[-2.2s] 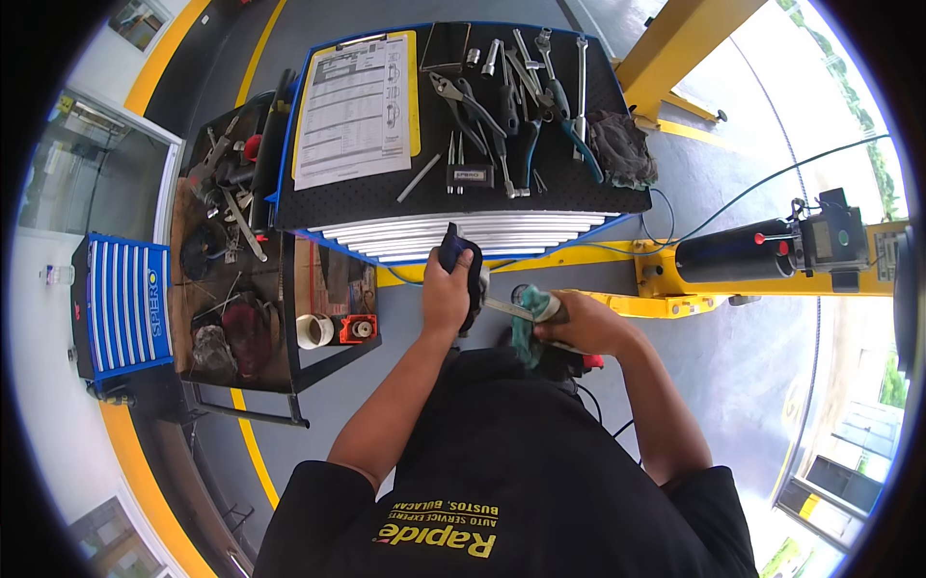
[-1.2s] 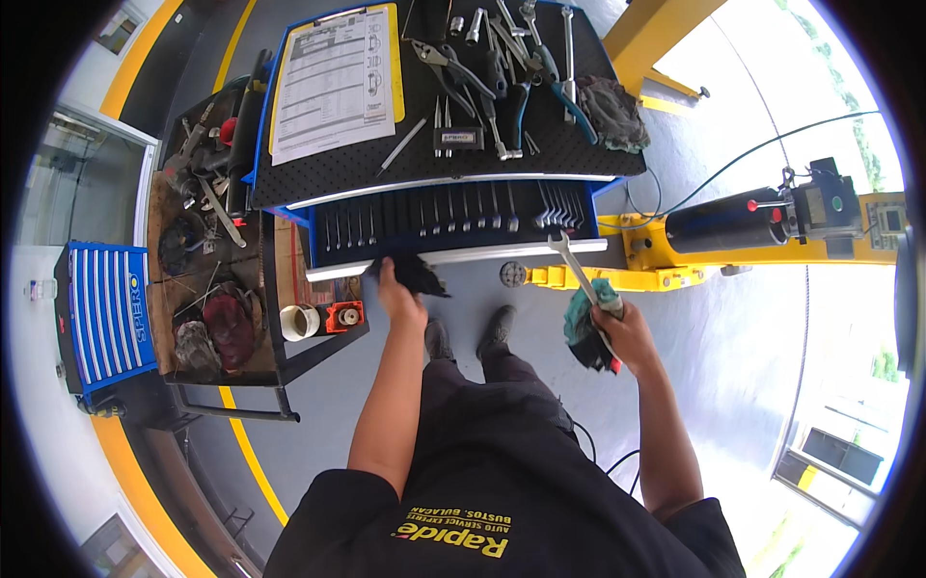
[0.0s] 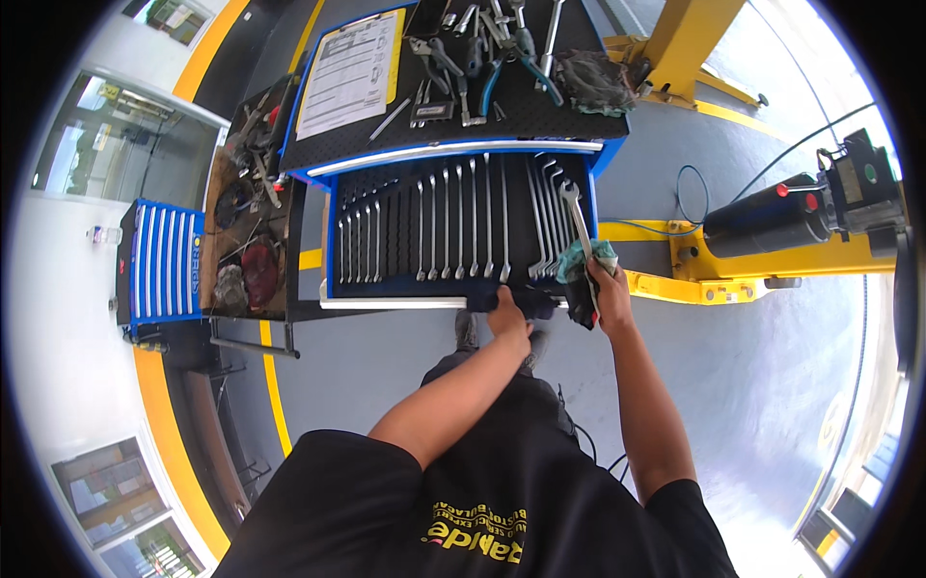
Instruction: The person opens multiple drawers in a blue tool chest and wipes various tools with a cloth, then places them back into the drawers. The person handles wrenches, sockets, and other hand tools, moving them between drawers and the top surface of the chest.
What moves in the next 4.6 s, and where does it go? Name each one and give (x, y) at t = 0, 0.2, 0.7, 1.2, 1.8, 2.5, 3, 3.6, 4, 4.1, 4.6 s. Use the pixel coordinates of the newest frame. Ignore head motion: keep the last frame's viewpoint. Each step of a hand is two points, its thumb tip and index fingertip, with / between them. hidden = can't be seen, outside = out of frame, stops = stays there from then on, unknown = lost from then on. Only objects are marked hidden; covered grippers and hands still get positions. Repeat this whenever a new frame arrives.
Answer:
navy and grey rag: (517, 302) (546, 298) (481, 315) (376, 277) (384, 242) (391, 234) (394, 240) (391, 239) (374, 248) stops
teal, grey and red rag: (583, 279) (607, 296) (533, 281) (433, 274) (523, 241) (515, 226) (519, 235) stops
silver combination wrench: (582, 231) (600, 244) (502, 221) (367, 246) (380, 247) (392, 242) stops
second silver combination wrench: (495, 29) (495, 29) (495, 29) (495, 29) (495, 29) (495, 29) (504, 32) (524, 28) (438, 158) (422, 241) (419, 246)
left hand: (502, 285)/(511, 300) (555, 284)/(563, 297) (476, 318)/(488, 299) (385, 244)/(390, 252) (389, 244)/(383, 243) (401, 243)/(388, 233) (402, 246)/(388, 235) (402, 243)/(386, 235) (381, 234)/(380, 239) stops
right hand: (591, 259)/(584, 259) (611, 277)/(604, 276) (529, 262)/(522, 269) (425, 272)/(448, 279) (524, 234)/(539, 238) (514, 206)/(535, 195) (515, 37)/(527, 36) (508, 20)/(528, 25) (434, 158)/(445, 159) (418, 238)/(432, 238) (407, 252)/(422, 249)

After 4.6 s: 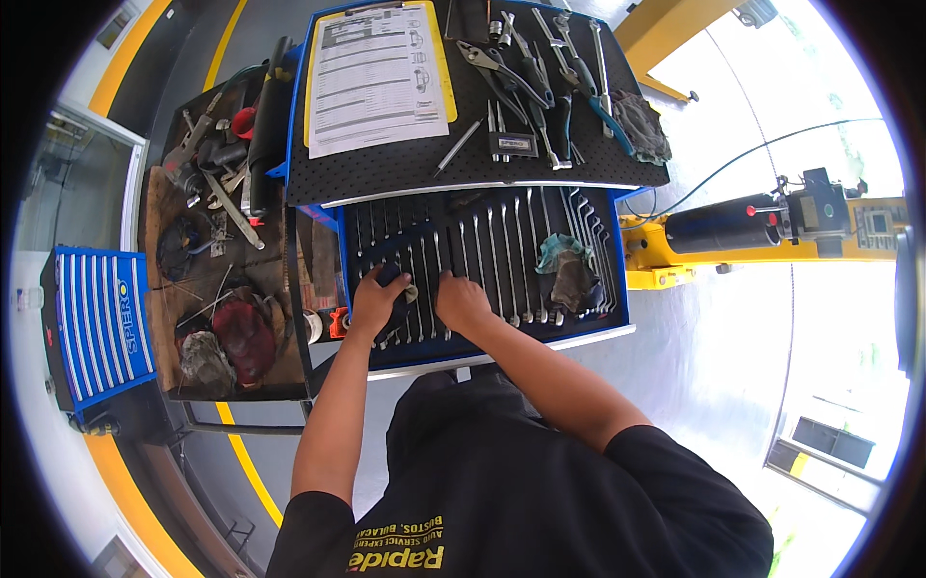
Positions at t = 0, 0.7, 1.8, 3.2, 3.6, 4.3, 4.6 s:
navy and grey rag: (395, 296) (418, 295) (394, 371) (408, 317) (437, 317) (628, 334) (569, 327)
teal, grey and red rag: (569, 273) (569, 273) (672, 182) (588, 101) stops
blue drawer of pliers: hidden hidden hidden (482, 242) (482, 258) (483, 286) (483, 286)
blue-handled combination pliers: (589, 113) (589, 113) (589, 113) (589, 113) (589, 113) (589, 113) (574, 155)
left hand: (408, 276)/(393, 272) (432, 307)/(411, 275) (376, 350)/(391, 348) (379, 304)/(390, 296) (419, 309)/(423, 329) (632, 330)/(635, 338) (563, 348)/(570, 335)
right hand: (435, 292)/(449, 286) (477, 292)/(491, 284) (670, 186)/(666, 179) (555, 121)/(599, 95) (557, 121)/(599, 93) (547, 122)/(596, 93) (554, 136)/(594, 95)

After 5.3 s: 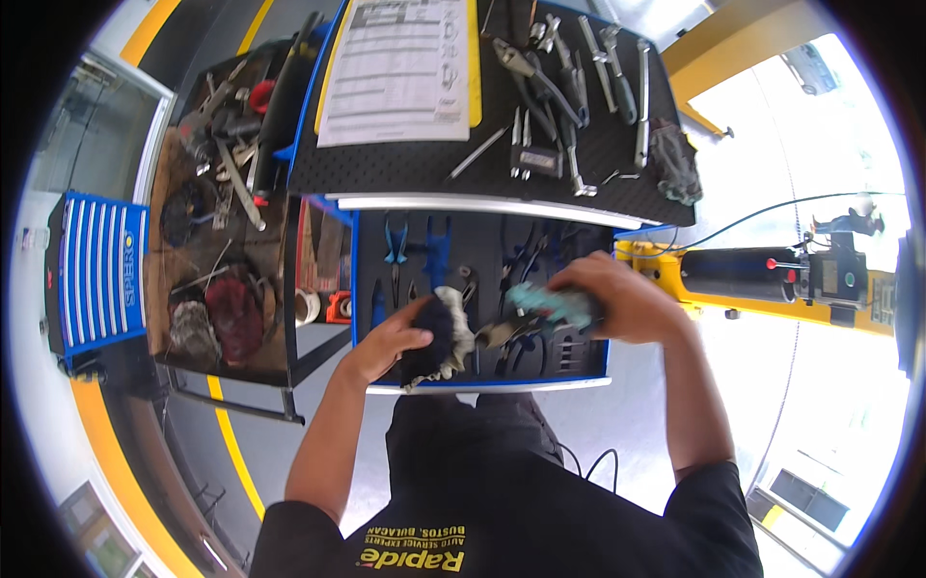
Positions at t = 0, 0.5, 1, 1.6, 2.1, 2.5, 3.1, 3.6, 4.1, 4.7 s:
navy and grey rag: (438, 335) (416, 359) (443, 325) (409, 315) (411, 296) (530, 184) (521, 129) (379, 421) (363, 386) hidden
teal, grey and red rag: (556, 305) (530, 235) (517, 285) (513, 291) (508, 292) (503, 292) (508, 290) (516, 291) stops
blue-handled combination pliers: (514, 327) (449, 301) (436, 267) stops
grey-handled slip-joint pliers: (535, 79) (535, 79) (535, 79) (535, 79) (535, 79) (535, 79) (526, 76) (418, 367) (377, 341) (374, 333)
left hand: (429, 336)/(443, 313) (426, 328)/(428, 331) (434, 289)/(429, 291) (422, 301)/(403, 299) (440, 303)/(414, 294) (521, 177)/(536, 158) (541, 85)/(527, 68) (399, 402)/(402, 372) (381, 364)/(380, 341) (376, 362)/(355, 360)
right hand: (588, 324)/(556, 280) (544, 243)/(540, 241) (533, 287)/(542, 283) (530, 293)/(537, 288) (524, 295)/(533, 288) (519, 296)/(530, 285) (526, 290)/(527, 282) (534, 292)/(532, 288) stops

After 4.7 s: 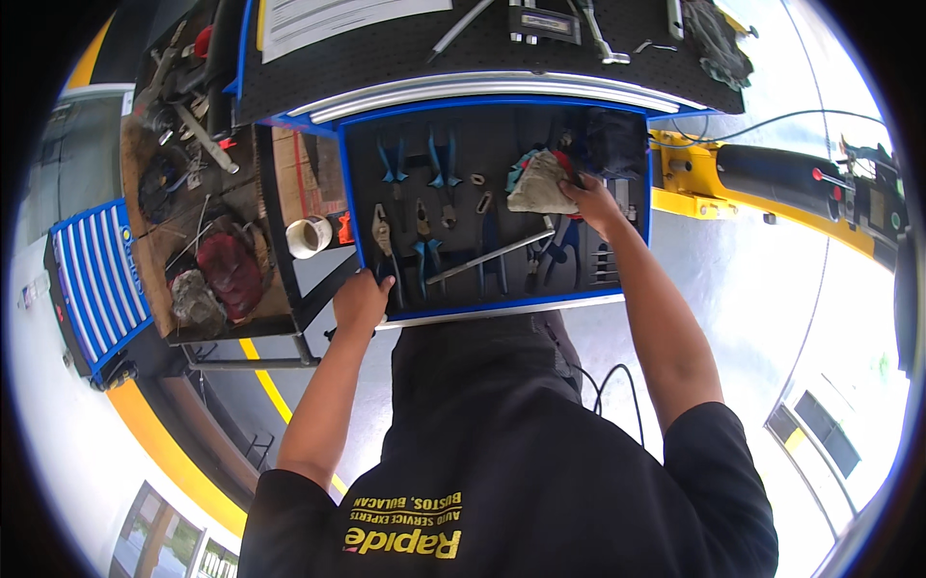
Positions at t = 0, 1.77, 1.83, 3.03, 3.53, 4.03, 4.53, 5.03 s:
navy and grey rag: hidden (389, 259) (386, 264) (492, 181) (376, 180) (342, 141) (548, 99) (614, 107)
teal, grey and red rag: (543, 184) (488, 221) stops
dark blue-handled cutting pliers: hidden hidden hidden (196, 155) (165, 180) (270, 154) (484, 141) (538, 173)
left hand: (391, 282)/(368, 284) (322, 242)/(369, 223) (334, 247)/(369, 228) (206, 162)/(205, 170) (189, 184)/(198, 188) (404, 227)/(390, 180) (512, 242)/(482, 235) (545, 251)/(537, 233)
right hand: (558, 181)/(557, 178) (578, 79)/(570, 73) (605, 41)/(594, 39) (540, 72)/(418, 129) (388, 115)/(327, 136) (328, 92)/outside (583, 23)/(560, 39) (584, 127)/(677, 45)

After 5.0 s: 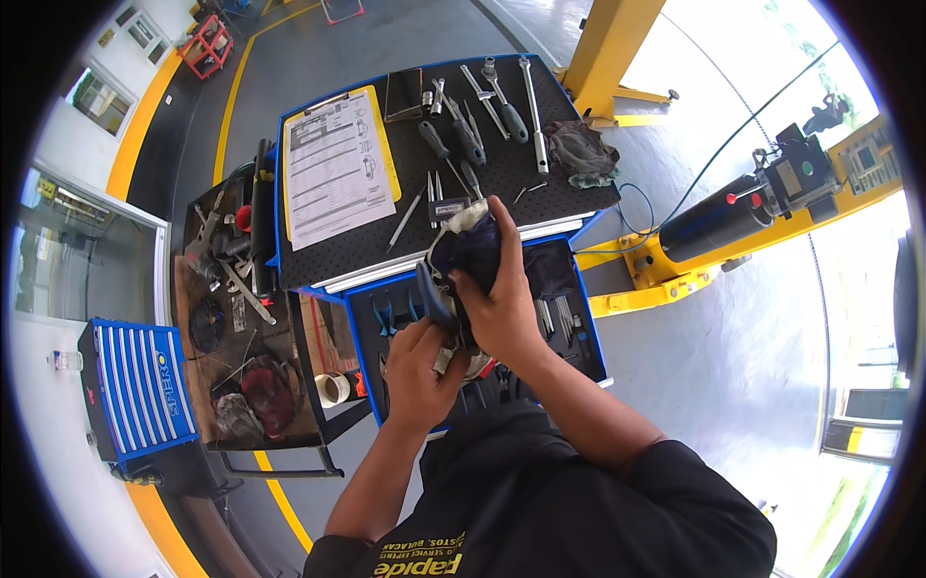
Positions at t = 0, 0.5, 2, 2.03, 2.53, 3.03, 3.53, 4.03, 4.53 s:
navy and grey rag: (466, 260) (512, 266) (316, 382) (312, 389) (321, 320) (369, 292) (489, 300) (423, 305) (522, 309)
teal, grey and red rag: (460, 355) (460, 355) (449, 347) (449, 347) (500, 306) (480, 324) (524, 347) (608, 309) (599, 372)
dark blue-handled cutting pliers: (438, 308) (556, 304) (376, 391) (371, 391) (413, 306) (447, 273) (482, 293) (525, 319) (520, 379)
left hand: (461, 352)/(452, 342) (469, 329)/(469, 321) (291, 376)/(325, 357) (290, 379)/(321, 365) (332, 297)/(341, 304) (317, 299)/(350, 268) (482, 327)/(464, 289) (417, 273)/(432, 299) (508, 339)/(510, 308)
right hand: (455, 276)/(491, 206) (542, 211)/(488, 226) (456, 358)/(452, 339) (457, 355)/(455, 338) (528, 294)/(497, 281) (467, 318)/(464, 321) (501, 333)/(510, 320) (602, 326)/(604, 303) (576, 339)/(560, 352)

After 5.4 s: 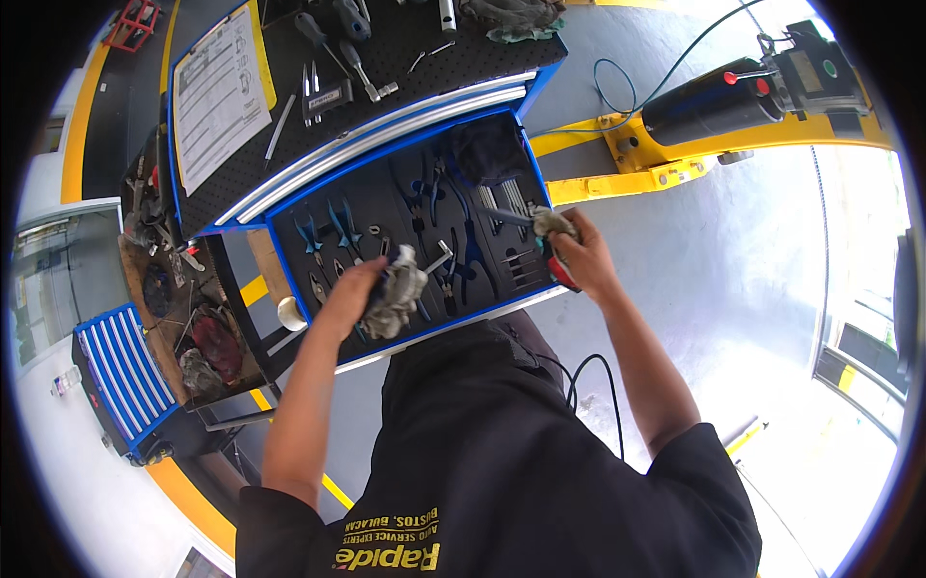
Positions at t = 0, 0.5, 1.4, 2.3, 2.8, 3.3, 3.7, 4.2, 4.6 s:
navy and grey rag: (392, 293) (422, 314) (467, 318) (465, 306) (463, 301) (463, 296) (463, 292) (385, 354) (381, 371)
teal, grey and red rag: (556, 243) (509, 282) (497, 294) (502, 293) (493, 287) (522, 289) (540, 271) (541, 259) (538, 248)
dark blue-handled cutting pliers: (511, 218) (480, 271) (478, 269) (477, 257) (475, 253) (468, 240) (463, 224) (460, 199) (460, 199)
left hand: (375, 260)/(386, 266) (426, 306)/(432, 284) (471, 282)/(458, 287) (473, 267)/(460, 272) (469, 261)/(456, 267) (454, 270)/(465, 242) (463, 250)/(470, 230) (560, 390)/(563, 352) (584, 377)/(589, 339)
right hand: (550, 235)/(551, 224) (529, 283)/(508, 280) (491, 286)/(504, 281) (495, 281)/(508, 279) (496, 275)/(506, 277) (506, 278)/(520, 271) (525, 251)/(531, 258) (531, 236)/(525, 245) (526, 224)/(519, 236)

